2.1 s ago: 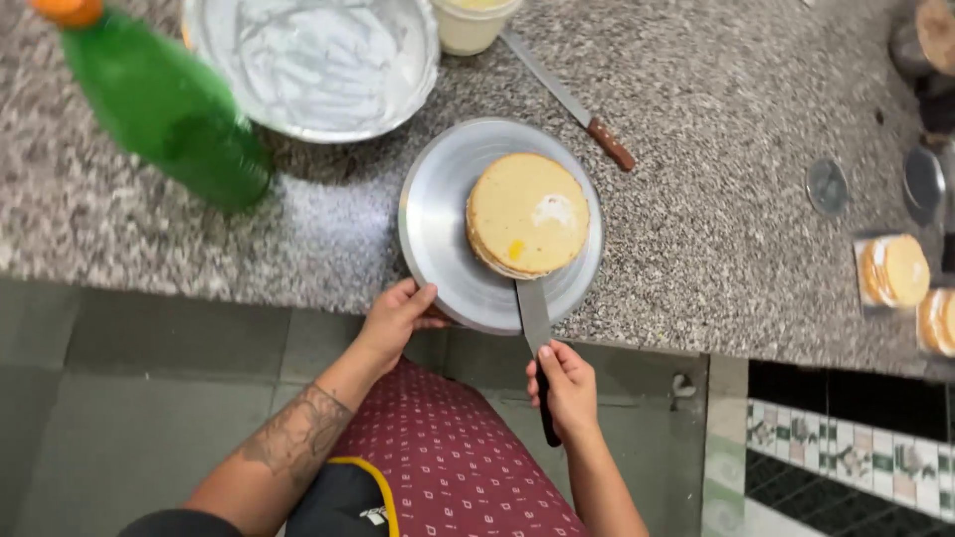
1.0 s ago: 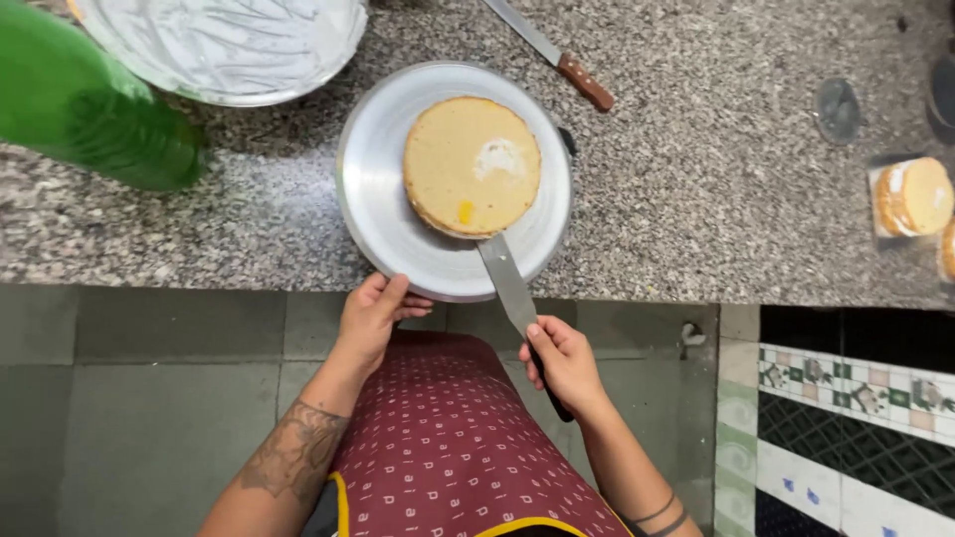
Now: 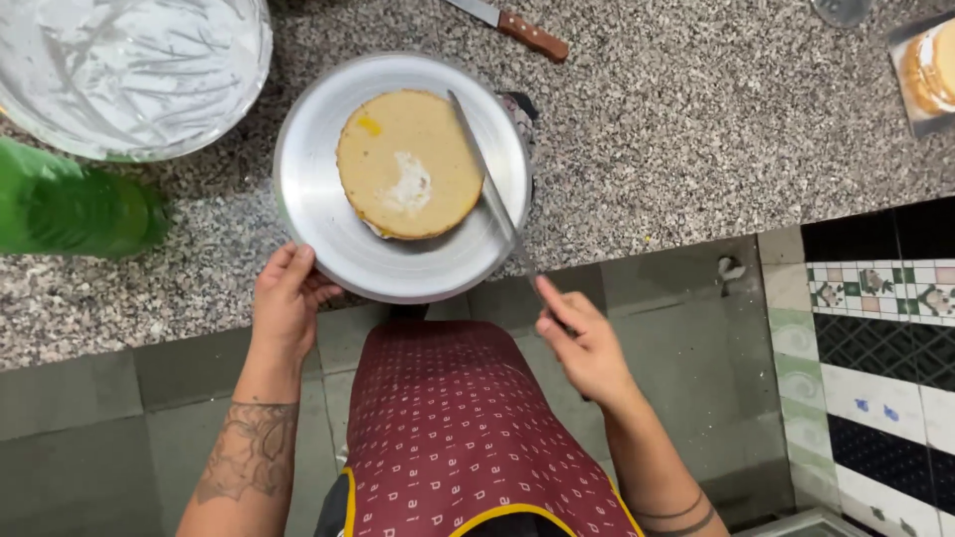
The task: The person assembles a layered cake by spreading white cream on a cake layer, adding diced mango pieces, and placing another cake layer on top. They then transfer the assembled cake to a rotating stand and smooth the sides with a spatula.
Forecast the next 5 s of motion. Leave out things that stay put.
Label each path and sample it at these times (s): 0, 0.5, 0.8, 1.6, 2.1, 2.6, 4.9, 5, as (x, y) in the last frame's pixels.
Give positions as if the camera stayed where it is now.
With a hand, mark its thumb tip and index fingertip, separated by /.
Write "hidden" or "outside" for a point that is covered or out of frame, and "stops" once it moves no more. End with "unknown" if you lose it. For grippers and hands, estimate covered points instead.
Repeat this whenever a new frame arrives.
layered sponge cake with mango spot: (410, 164) (406, 174) (379, 176) stops
round metal cake turntable: (403, 178) (403, 183) (396, 177) (408, 191) (396, 170) (392, 165) (350, 183) (366, 187)
black-handled icing spatula: (515, 246) (536, 239) (602, 276) (494, 249) (535, 236) (476, 228) (535, 49) (523, 157)
left hand: (305, 250)/(318, 247) (279, 219)/(297, 213) (273, 226)/(292, 218) (298, 243)/(318, 240) (310, 249)/(324, 249) (309, 250)/(324, 253) (301, 308)/(297, 292) (262, 318)/(213, 294)
right hand: (547, 325)/(546, 282) (561, 315)/(559, 274) (617, 336)/(608, 315) (550, 279)/(523, 243) (613, 287)/(568, 263) (539, 277)/(493, 248) (685, 102)/(721, 104) (626, 245)/(594, 216)

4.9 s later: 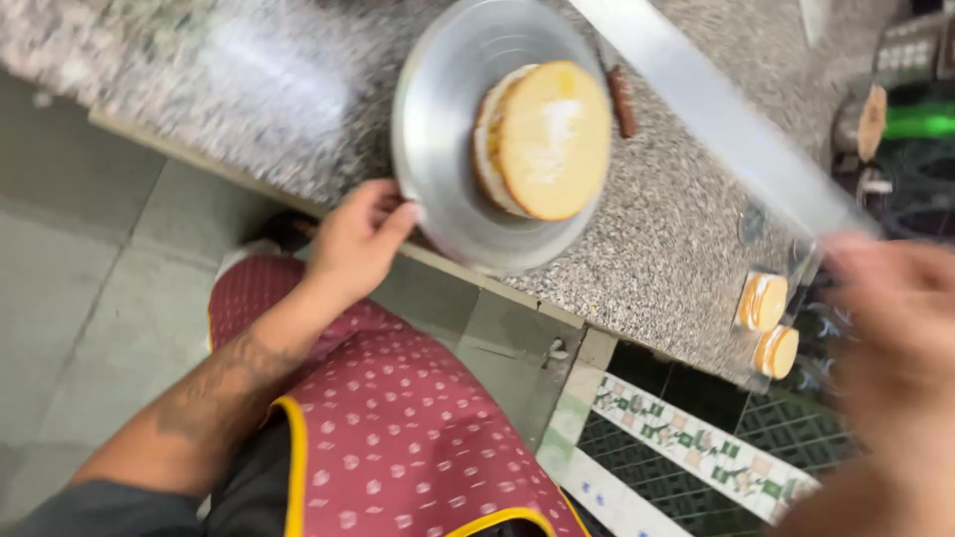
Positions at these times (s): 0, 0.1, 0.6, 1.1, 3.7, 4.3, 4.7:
layered sponge cake with mango spot: (543, 140) (543, 140) (577, 141) (599, 160) stops
round metal cake turntable: (501, 134) (535, 161) stops
black-handled icing spatula: (761, 157) (700, 221) (623, 329) (609, 327) (619, 268) (611, 248) (611, 248)
small steel bowl of cream: hidden hidden hidden hidden hidden (754, 134) (655, 216)
dark checked cloth: hidden hidden (638, 181) (638, 181) (638, 181) (607, 247) (762, 270)
left hand: (415, 210)/(406, 191) (411, 200)/(383, 150) (555, 222)/(587, 125) (598, 293)/(639, 204) unknown
right hand: (858, 264)/(857, 277) (731, 327)/(740, 295) (607, 392)/(621, 366) (594, 379)/(603, 353) (619, 311)/(629, 300) (571, 241)/(574, 224) (642, 268)/(675, 253)

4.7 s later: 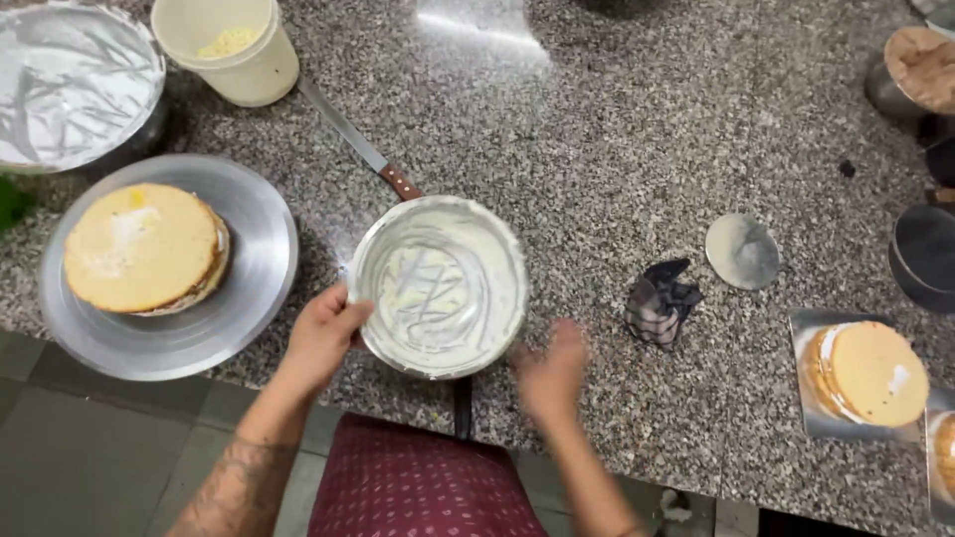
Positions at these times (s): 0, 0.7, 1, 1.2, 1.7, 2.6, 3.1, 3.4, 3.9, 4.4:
black-handled icing spatula: (463, 403) (477, 359) (554, 365) (619, 370) (530, 446) (564, 375) (590, 373) (594, 372) (589, 376) (530, 419)
small steel bowl of cream: (437, 286) (478, 330) (464, 326) (472, 330) (481, 310) (474, 367) (469, 360) (470, 354) (477, 353) (451, 279)
left hand: (372, 305)/(383, 305) (423, 352)/(431, 333) (426, 298)/(433, 269) (443, 314)/(446, 298) (435, 308)/(426, 302) (432, 313)/(424, 329) (440, 309)/(429, 324) (442, 305)/(437, 310) (453, 309)/(447, 317) (394, 257)/(402, 263)
right hand: (525, 349)/(564, 320) (506, 415)/(500, 402) (658, 445)/(605, 371) (638, 404)/(590, 344) (571, 484)/(562, 438) (599, 386)/(544, 351) (620, 396)/(565, 359) (626, 391)/(573, 357) (608, 405)/(564, 374) (568, 483)/(536, 436)

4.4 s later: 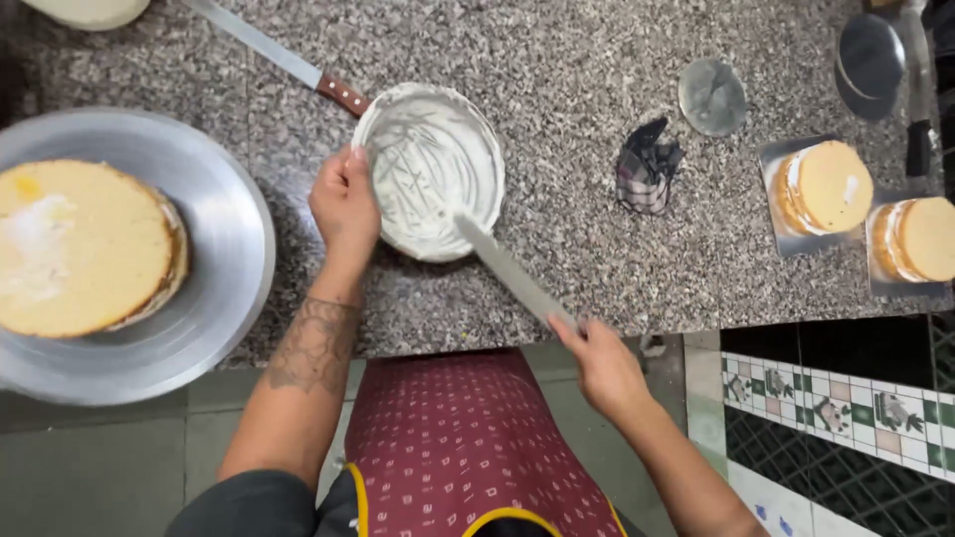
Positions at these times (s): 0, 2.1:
black-handled icing spatula: (540, 301) (718, 352)
small steel bowl of cream: (428, 172) (415, 137)
dark checked cloth: (648, 167) (680, 279)
left hand: (359, 156)/(368, 162) (648, 288)/(651, 274)
right hand: (590, 350)/(554, 317) (685, 364)/(681, 365)

